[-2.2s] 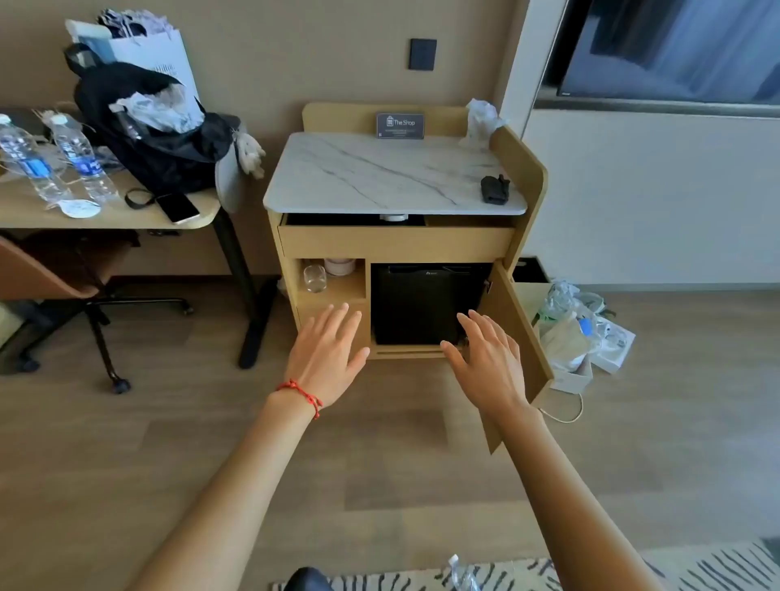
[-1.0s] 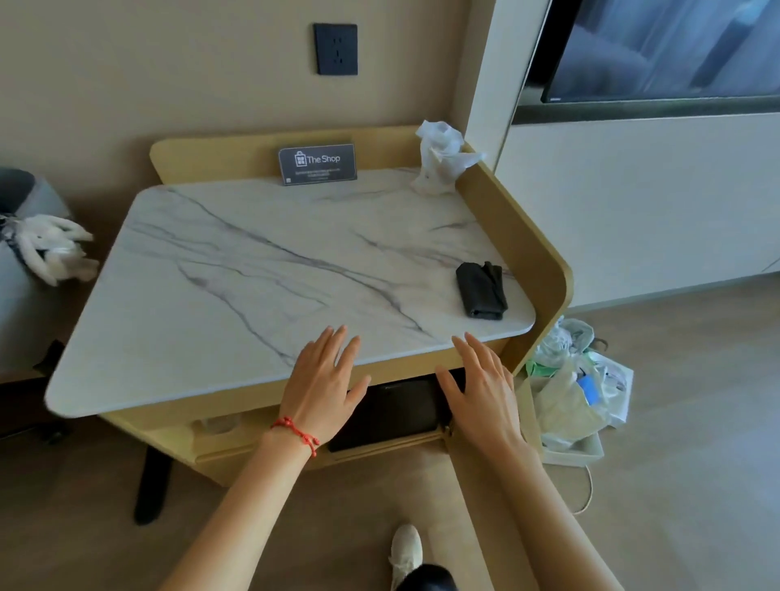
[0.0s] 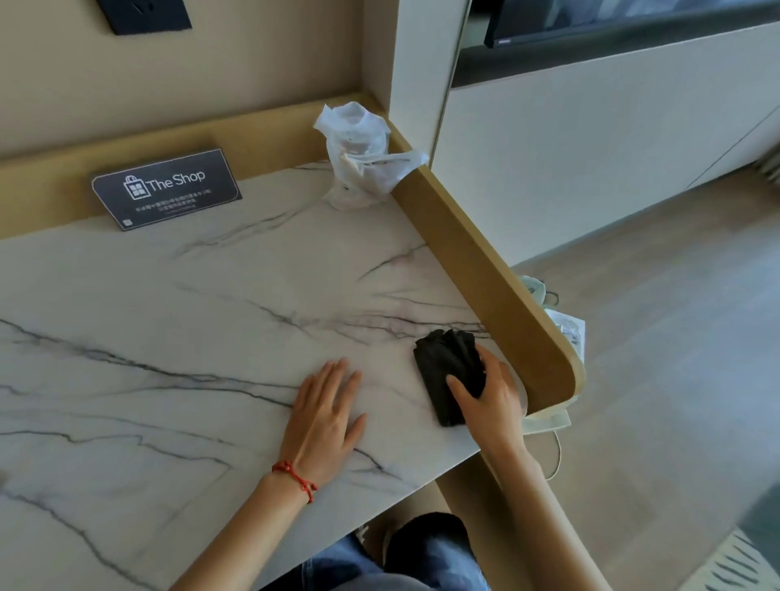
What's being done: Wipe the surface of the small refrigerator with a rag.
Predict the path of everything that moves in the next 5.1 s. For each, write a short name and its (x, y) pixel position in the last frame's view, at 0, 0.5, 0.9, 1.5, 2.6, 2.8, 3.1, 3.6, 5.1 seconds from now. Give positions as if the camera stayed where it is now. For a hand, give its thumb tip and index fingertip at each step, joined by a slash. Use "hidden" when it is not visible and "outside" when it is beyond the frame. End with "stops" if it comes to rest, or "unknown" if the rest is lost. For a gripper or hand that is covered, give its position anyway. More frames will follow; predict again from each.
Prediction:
dark gray rag: (448, 372) (449, 375) (453, 388) (423, 581) (375, 542) (365, 510) (352, 497) (343, 473) (337, 476)
left hand: (361, 410)/(354, 373) (358, 417)/(347, 382) (355, 467)/(328, 435) outside (298, 584)/(285, 553) (293, 546)/(284, 524) (284, 523)/(279, 510) (278, 507)/(269, 502) (271, 512)/(260, 512)
right hand: (448, 373)/(476, 342) (446, 371)/(469, 355) (451, 385)/(471, 362) (419, 590)/(446, 560) (372, 552)/(384, 533) (361, 519)/(374, 506) (351, 501)/(369, 487) (336, 478)/(348, 473) (330, 481)/(341, 473)

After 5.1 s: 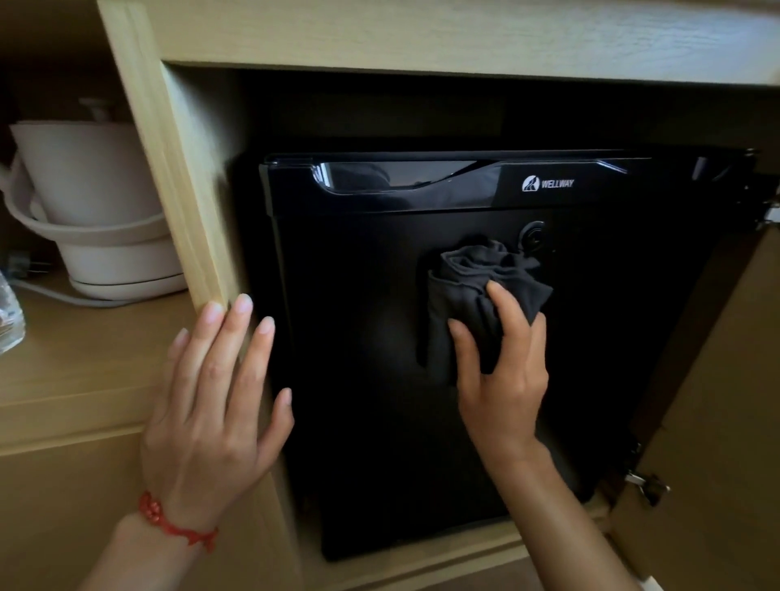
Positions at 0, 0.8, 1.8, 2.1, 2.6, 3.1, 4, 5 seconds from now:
dark gray rag: (483, 305) (585, 272) (593, 317) (597, 377) (490, 374) (537, 387) (591, 414) (581, 431)
left hand: (280, 372)/(258, 308) (386, 344)/(372, 282) (376, 409)/(362, 345) (373, 417)/(359, 350) (372, 429)/(353, 364) (367, 430)/(351, 367) (370, 464)/(360, 399) (369, 466)/(360, 402)
right hand: (462, 312)/(498, 283) (561, 283)/(598, 249) (578, 320)/(612, 303) (602, 371)/(625, 372) (474, 375)/(506, 355) (536, 383)/(563, 379) (601, 409)/(622, 413) (591, 430)/(616, 435)

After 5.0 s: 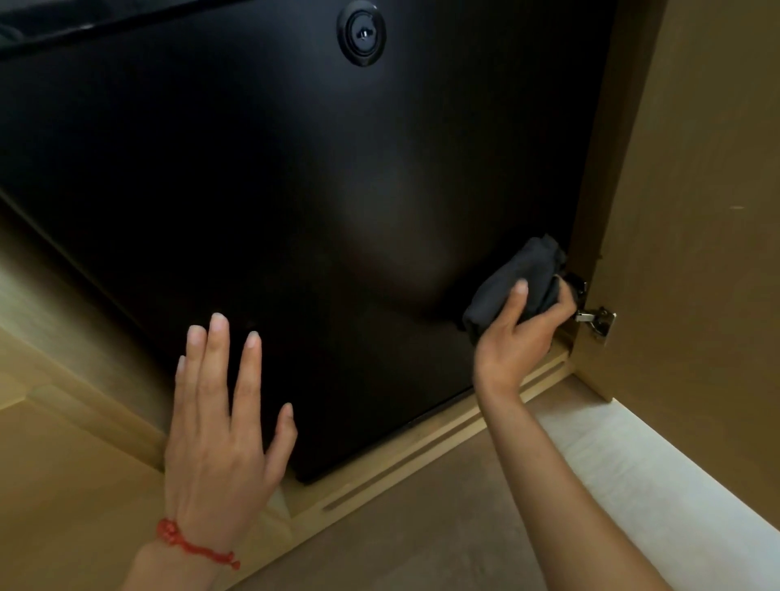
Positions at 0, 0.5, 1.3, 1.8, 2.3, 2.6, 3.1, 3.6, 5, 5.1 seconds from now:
dark gray rag: (517, 286) (388, 369) (474, 331) (474, 313) (508, 355) (528, 289) (469, 387) (423, 377) (526, 465) (547, 472)
left hand: (283, 393)/(245, 329) (292, 429)/(260, 367) (307, 423)/(274, 363) (303, 410)/(270, 348) (301, 411)/(270, 348) (301, 411)/(271, 350) (300, 414)/(270, 355) (295, 422)/(267, 362) (442, 491)/(411, 445) (451, 485)/(418, 440)
right hand: (524, 282)/(553, 279) (375, 376)/(413, 351) (476, 334)/(506, 319) (479, 302)/(514, 294) (514, 345)/(543, 343) (544, 281)/(572, 278) (477, 379)/(506, 374) (427, 368)/(462, 364) (509, 448)/(525, 409) (527, 454)/(541, 414)

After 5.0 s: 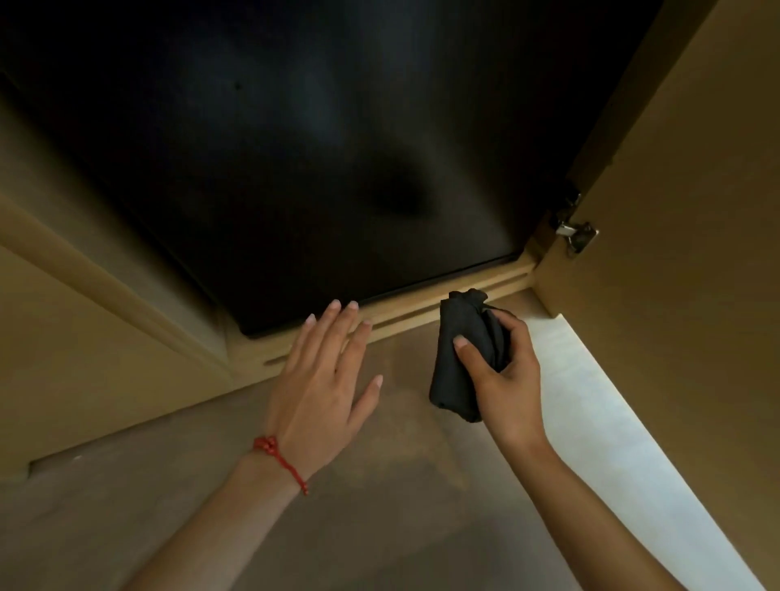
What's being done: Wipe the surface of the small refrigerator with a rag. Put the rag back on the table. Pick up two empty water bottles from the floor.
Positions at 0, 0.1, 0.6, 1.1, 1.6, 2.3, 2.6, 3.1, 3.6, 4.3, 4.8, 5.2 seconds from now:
dark gray rag: (468, 353) (489, 359) hidden hidden hidden hidden hidden hidden hidden hidden hidden hidden
left hand: (384, 362)/(361, 319) (393, 358)/(370, 315) (575, 210)/(526, 143) unknown
right hand: (456, 336)/(482, 305) (472, 344)/(497, 311) (769, 166)/outside unknown

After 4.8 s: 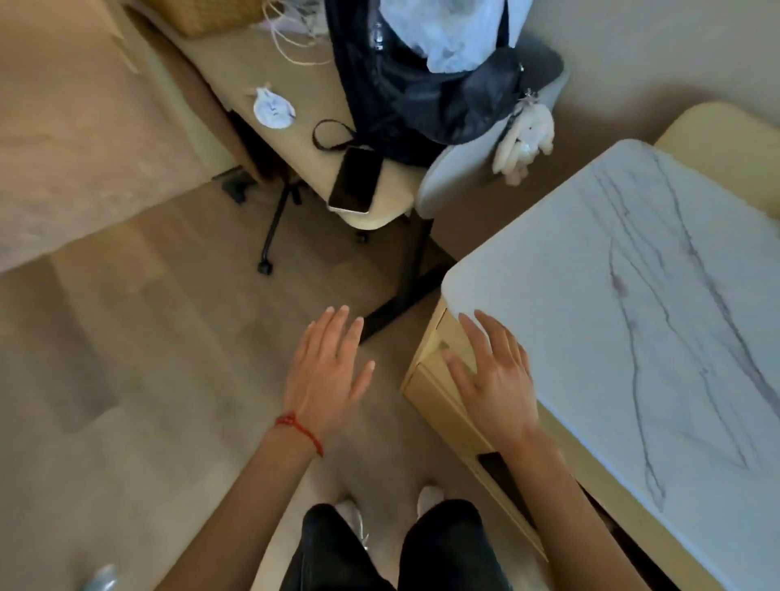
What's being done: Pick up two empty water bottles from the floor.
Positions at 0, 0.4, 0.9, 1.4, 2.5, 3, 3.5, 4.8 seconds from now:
left hand: (369, 357)/(354, 325) (293, 383)/(264, 358) (206, 476)/(166, 474) outside outside outside outside outside
right hand: (448, 348)/(460, 319) (361, 323)/(360, 293) (257, 398)/(242, 364) outside outside outside outside outside

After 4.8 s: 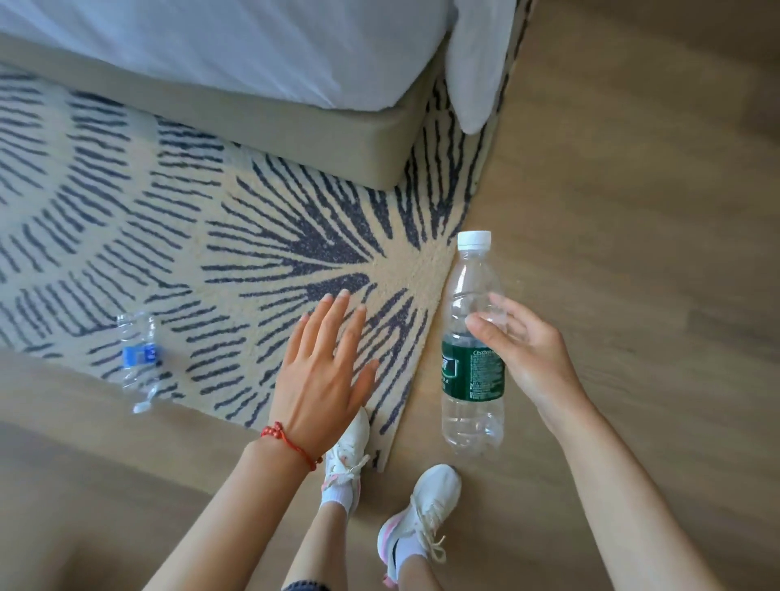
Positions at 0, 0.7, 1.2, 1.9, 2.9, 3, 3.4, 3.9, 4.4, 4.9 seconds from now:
empty water bottle with green label: (473, 347) (158, 402) outside outside outside (25, 325) (64, 328) (71, 333) outside outside
empty water bottle with blue label: (140, 357) (140, 357) (140, 357) (140, 357) (140, 357) (140, 357) (138, 360) (139, 363) (85, 402) outside
left hand: (373, 355)/(357, 308) (38, 447)/(47, 400) outside outside (68, 402)/(86, 414) (97, 396)/(122, 404) (124, 381)/(143, 378) (125, 381)/(131, 383) (40, 422)/(63, 427) outside
right hand: (469, 319)/(482, 287) (94, 367)/(185, 308) outside outside outside (2, 335)/(13, 328) (41, 341)/(63, 332) (52, 343)/(69, 338) outside outside

